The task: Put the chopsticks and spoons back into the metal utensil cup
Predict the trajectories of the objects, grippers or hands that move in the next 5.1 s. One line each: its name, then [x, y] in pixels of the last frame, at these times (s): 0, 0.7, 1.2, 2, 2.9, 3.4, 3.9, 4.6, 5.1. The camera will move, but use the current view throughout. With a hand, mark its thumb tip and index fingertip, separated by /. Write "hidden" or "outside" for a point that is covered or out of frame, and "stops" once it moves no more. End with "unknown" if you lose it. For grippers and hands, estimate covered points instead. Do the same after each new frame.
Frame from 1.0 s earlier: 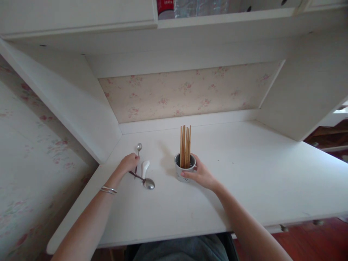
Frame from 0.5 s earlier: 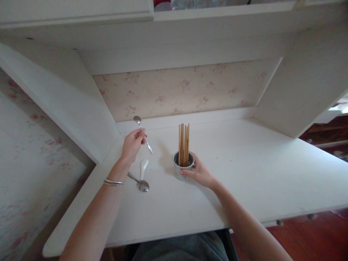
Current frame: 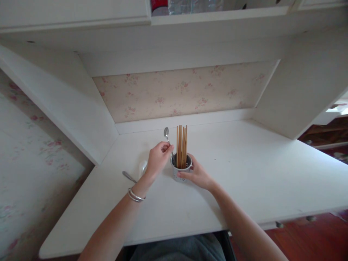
small metal spoon: [170, 144] [171, 151] stops
large metal spoon: [130, 178] [130, 178] [119, 178] [157, 154] [188, 153] stops
white ceramic spoon: [142, 167] [142, 167] [142, 167] [142, 167] [142, 167] [142, 167] [144, 165] [178, 150] [186, 165]
left hand: [174, 146]/[172, 148] [185, 174]/[180, 156] [187, 179]/[180, 160] unknown
right hand: [178, 175]/[181, 154] [185, 171]/[190, 149] [126, 186]/[123, 177] [159, 154]/[160, 149] [189, 158]/[186, 161] [181, 172]/[183, 154] [179, 175]/[184, 154] [180, 174]/[184, 154] [180, 174]/[184, 157]

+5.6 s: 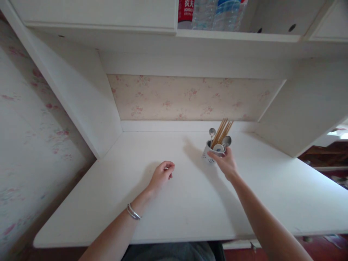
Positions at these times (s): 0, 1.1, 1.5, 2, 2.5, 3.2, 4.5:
perforated metal utensil cup: [213, 153] [223, 156] stops
small metal spoon: [212, 136] [225, 139] stops
large metal spoon: [226, 143] [238, 146] stops
white ceramic spoon: [219, 149] [230, 151] stops
bunch of wooden chopsticks: [222, 133] [235, 137] stops
left hand: [175, 167]/[175, 167] [179, 177]/[181, 176] [174, 171]/[176, 173] stops
right hand: [209, 153]/[217, 148] [210, 165]/[219, 160] [170, 164]/[173, 176] [171, 167]/[173, 178] stops

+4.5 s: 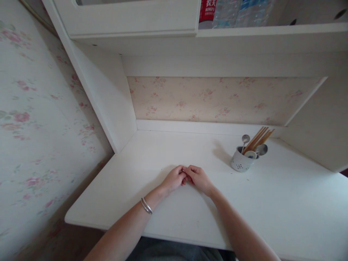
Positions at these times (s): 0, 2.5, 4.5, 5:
perforated metal utensil cup: [242, 160] [229, 155] [184, 187] [183, 188]
small metal spoon: [245, 142] [225, 137] hidden hidden
large metal spoon: [261, 150] [242, 142] hidden hidden
white ceramic spoon: [251, 155] [236, 147] [147, 145] [150, 139]
bunch of wooden chopsticks: [258, 140] [236, 135] [143, 145] [143, 143]
left hand: [187, 174]/[188, 174] [187, 168]/[186, 163] [150, 134]/[147, 134] unknown
right hand: [184, 166]/[188, 178] [220, 154]/[225, 151] [185, 171]/[179, 182] [185, 174]/[177, 183]

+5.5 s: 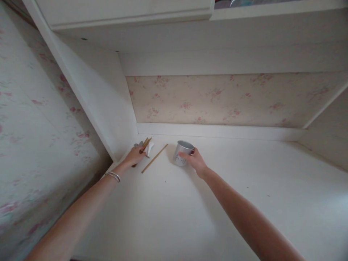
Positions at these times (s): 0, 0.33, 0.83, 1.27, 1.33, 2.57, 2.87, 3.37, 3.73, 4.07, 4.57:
perforated metal utensil cup: [183, 153] [167, 141] [163, 136] stops
bunch of wooden chopsticks: [144, 148] [146, 147] [143, 147] [142, 148] [143, 146] [144, 155] [145, 151] [143, 154] stops
left hand: [146, 152]/[145, 150] [144, 155]/[149, 151] [139, 156]/[138, 154] [142, 155]/[142, 151] [142, 154]/[143, 149] [141, 154]/[142, 152] [144, 154]/[144, 152] [200, 185]/[204, 187] [200, 188]/[204, 190] stops
right hand: [179, 152]/[187, 148] [163, 144]/[171, 137] [163, 143]/[174, 135] [170, 160]/[173, 151] [169, 162]/[172, 153] [146, 170]/[144, 167] [160, 171]/[156, 169] [193, 199]/[190, 203] stops

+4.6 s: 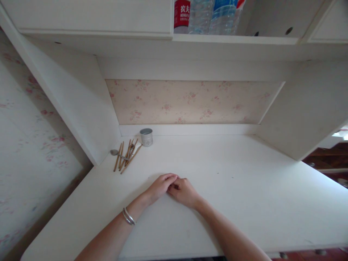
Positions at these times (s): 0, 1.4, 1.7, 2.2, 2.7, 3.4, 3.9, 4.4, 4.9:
perforated metal utensil cup: [147, 137] [147, 137] [147, 137] [147, 137] [147, 137] [147, 137] [147, 137] [146, 138] [165, 149]
small metal spoon: [131, 149] [131, 149] [131, 149] [131, 149] [130, 155] [130, 164] [130, 170] [130, 170] [129, 181]
large metal spoon: [118, 154] [118, 154] [118, 154] [118, 154] [112, 153] [111, 168] [110, 176] [106, 174] [107, 169]
white ceramic spoon: [137, 146] [137, 146] [137, 146] [137, 146] [137, 146] [136, 163] [138, 171] [137, 170] [140, 172]
bunch of wooden chopsticks: [126, 155] [126, 155] [126, 155] [126, 155] [126, 152] [124, 169] [123, 176] [122, 173] [119, 183]
left hand: [177, 177]/[181, 179] [177, 178]/[181, 182] [176, 178]/[181, 182] [154, 160]/[157, 160] [138, 154]/[137, 148] [133, 175]/[138, 166] [135, 183]/[137, 175] [132, 179]/[133, 174] [125, 177]/[128, 174]
right hand: [170, 188]/[170, 192] [170, 188]/[168, 193] [169, 188]/[170, 195] [171, 179]/[170, 181] [170, 180]/[169, 183] [169, 179]/[168, 183] [144, 155]/[145, 148] [143, 139]/[146, 137] [168, 147]/[168, 147]

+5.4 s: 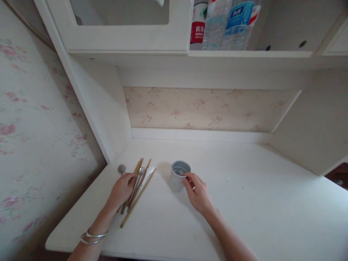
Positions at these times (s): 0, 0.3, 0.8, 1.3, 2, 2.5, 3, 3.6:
large metal spoon: [122, 170] [122, 170] [122, 170] [129, 169] stops
single wooden chopstick: hidden hidden hidden hidden hidden [130, 183] [138, 161] [172, 146]
left hand: [133, 178]/[137, 177] [132, 178]/[136, 177] [126, 183]/[136, 174] [129, 178]/[132, 176] [133, 177]/[130, 181] [136, 177]/[131, 184] [139, 162]/[139, 167] [172, 144]/[172, 144]

